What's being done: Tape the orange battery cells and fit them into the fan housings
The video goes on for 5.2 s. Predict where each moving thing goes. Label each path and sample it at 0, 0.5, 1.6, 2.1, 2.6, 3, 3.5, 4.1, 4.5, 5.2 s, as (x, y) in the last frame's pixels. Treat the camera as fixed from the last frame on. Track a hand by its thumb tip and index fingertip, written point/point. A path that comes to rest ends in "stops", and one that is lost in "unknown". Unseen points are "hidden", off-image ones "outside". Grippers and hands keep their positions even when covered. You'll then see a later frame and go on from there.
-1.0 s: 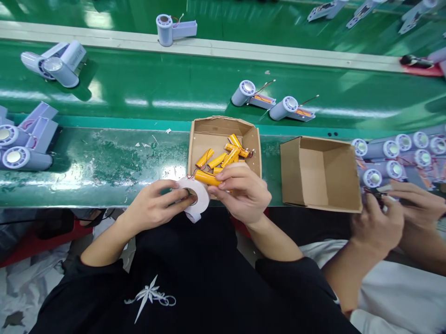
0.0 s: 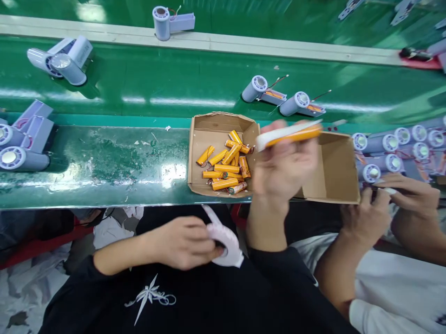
white tape roll: (224, 245) (138, 173) (138, 173) (138, 173) (138, 173) (138, 173) (138, 173) (138, 173) (139, 172) (148, 168)
orange battery cell: (291, 135) (248, 153) (249, 153) (210, 109) (165, 86) (172, 97) (176, 100) (182, 103) (237, 100) (237, 100)
lavender fan housing: (46, 57) (46, 57) (131, 79) (147, 96) (152, 96) (160, 98) (161, 96) (176, 101) (224, 94) (224, 94)
left hand: (208, 242)/(214, 243) (132, 151)/(131, 138) (134, 98)/(133, 97) (147, 99)/(146, 99) (159, 90)/(156, 95) (166, 90)/(164, 95) (171, 88)/(168, 95) (177, 84)/(179, 84) (137, 188)/(145, 174) (149, 182)/(159, 176)
right hand: (267, 148)/(276, 125) (237, 163)/(259, 146) (240, 156)/(255, 148) (205, 125)/(212, 100) (166, 97)/(159, 80) (176, 107)/(167, 95) (173, 109)/(169, 107) (186, 106)/(194, 102) (214, 143)/(223, 150) (187, 221)/(196, 210)

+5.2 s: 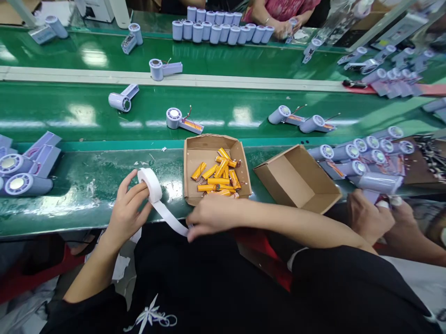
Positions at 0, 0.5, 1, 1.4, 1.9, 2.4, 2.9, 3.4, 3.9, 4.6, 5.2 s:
white tape roll: (150, 185) (157, 185) (160, 185) (163, 187) (174, 179) (202, 235) (150, 186) stops
orange battery cell: (199, 171) (196, 173) (196, 173) (194, 164) (192, 163) (249, 148) (226, 167) (216, 174) (212, 179) (205, 174) (211, 168)
lavender fan housing: (123, 98) (123, 98) (123, 98) (123, 98) (123, 98) (123, 98) (123, 98) (145, 113) (148, 124) (152, 121) (159, 120)
left hand: (150, 198)/(159, 191) (156, 198)/(164, 193) (159, 197)/(166, 194) (157, 196)/(170, 192) (167, 191)/(181, 182) (196, 236)/(203, 231) (168, 131)/(166, 119) (137, 124)/(142, 118) (144, 125)/(150, 123) (146, 124)/(152, 123) (151, 123)/(153, 123)
right hand: (187, 235)/(195, 224) (193, 174)/(194, 174) (196, 177)/(191, 173) (191, 171)/(187, 166) (183, 175)/(185, 159) (242, 155)/(247, 149) (225, 170)/(233, 160) (213, 177)/(216, 165) (206, 181)/(212, 168) (198, 177)/(202, 163) (206, 169)/(210, 150)

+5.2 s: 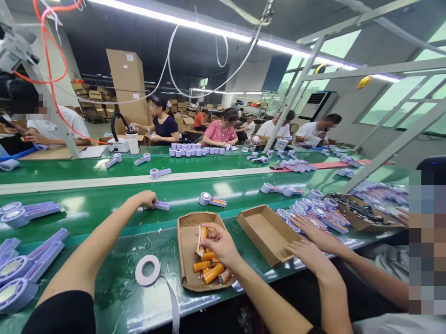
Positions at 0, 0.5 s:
orange battery cell: (202, 239) (170, 199)
lavender fan housing: (159, 204) (150, 206)
left hand: (151, 206)/(152, 206) (160, 205)/(160, 205)
right hand: (197, 240)/(198, 224) (164, 204)/(164, 196)

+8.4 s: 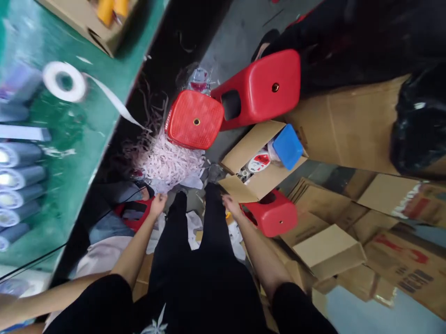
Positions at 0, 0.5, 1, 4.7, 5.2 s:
red plastic stool with dimpled seat: (194, 121) (218, 137) (247, 158) hidden hidden
clear plastic bag with red print: (199, 79) (199, 79) (199, 79) (199, 79) (187, 115)

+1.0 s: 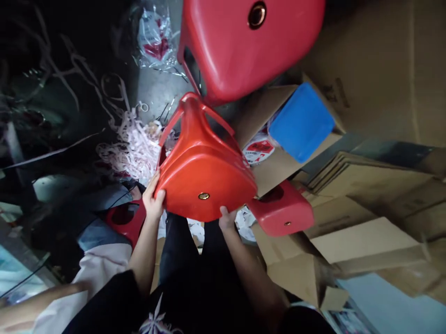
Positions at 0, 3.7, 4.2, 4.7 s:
red plastic stool with dimpled seat: (203, 176) hidden hidden (140, 51)
clear plastic bag with red print: (156, 42) (156, 42) (160, 101) (163, 136)
left hand: (158, 189)/(156, 174) (141, 158)/(143, 158) unknown

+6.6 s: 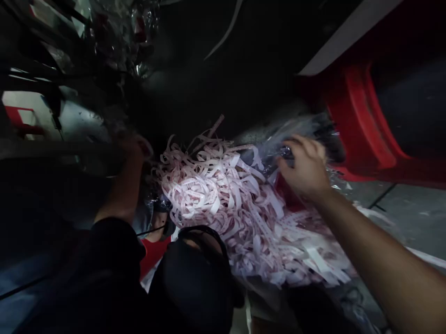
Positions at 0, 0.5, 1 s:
clear plastic bag with red print: (296, 167) (291, 166) (283, 175)
pile of pale pink tape backing strips: (233, 209) (252, 221) (237, 212)
right hand: (277, 157)/(280, 145) (261, 156)/(268, 142) (256, 162)/(251, 162)

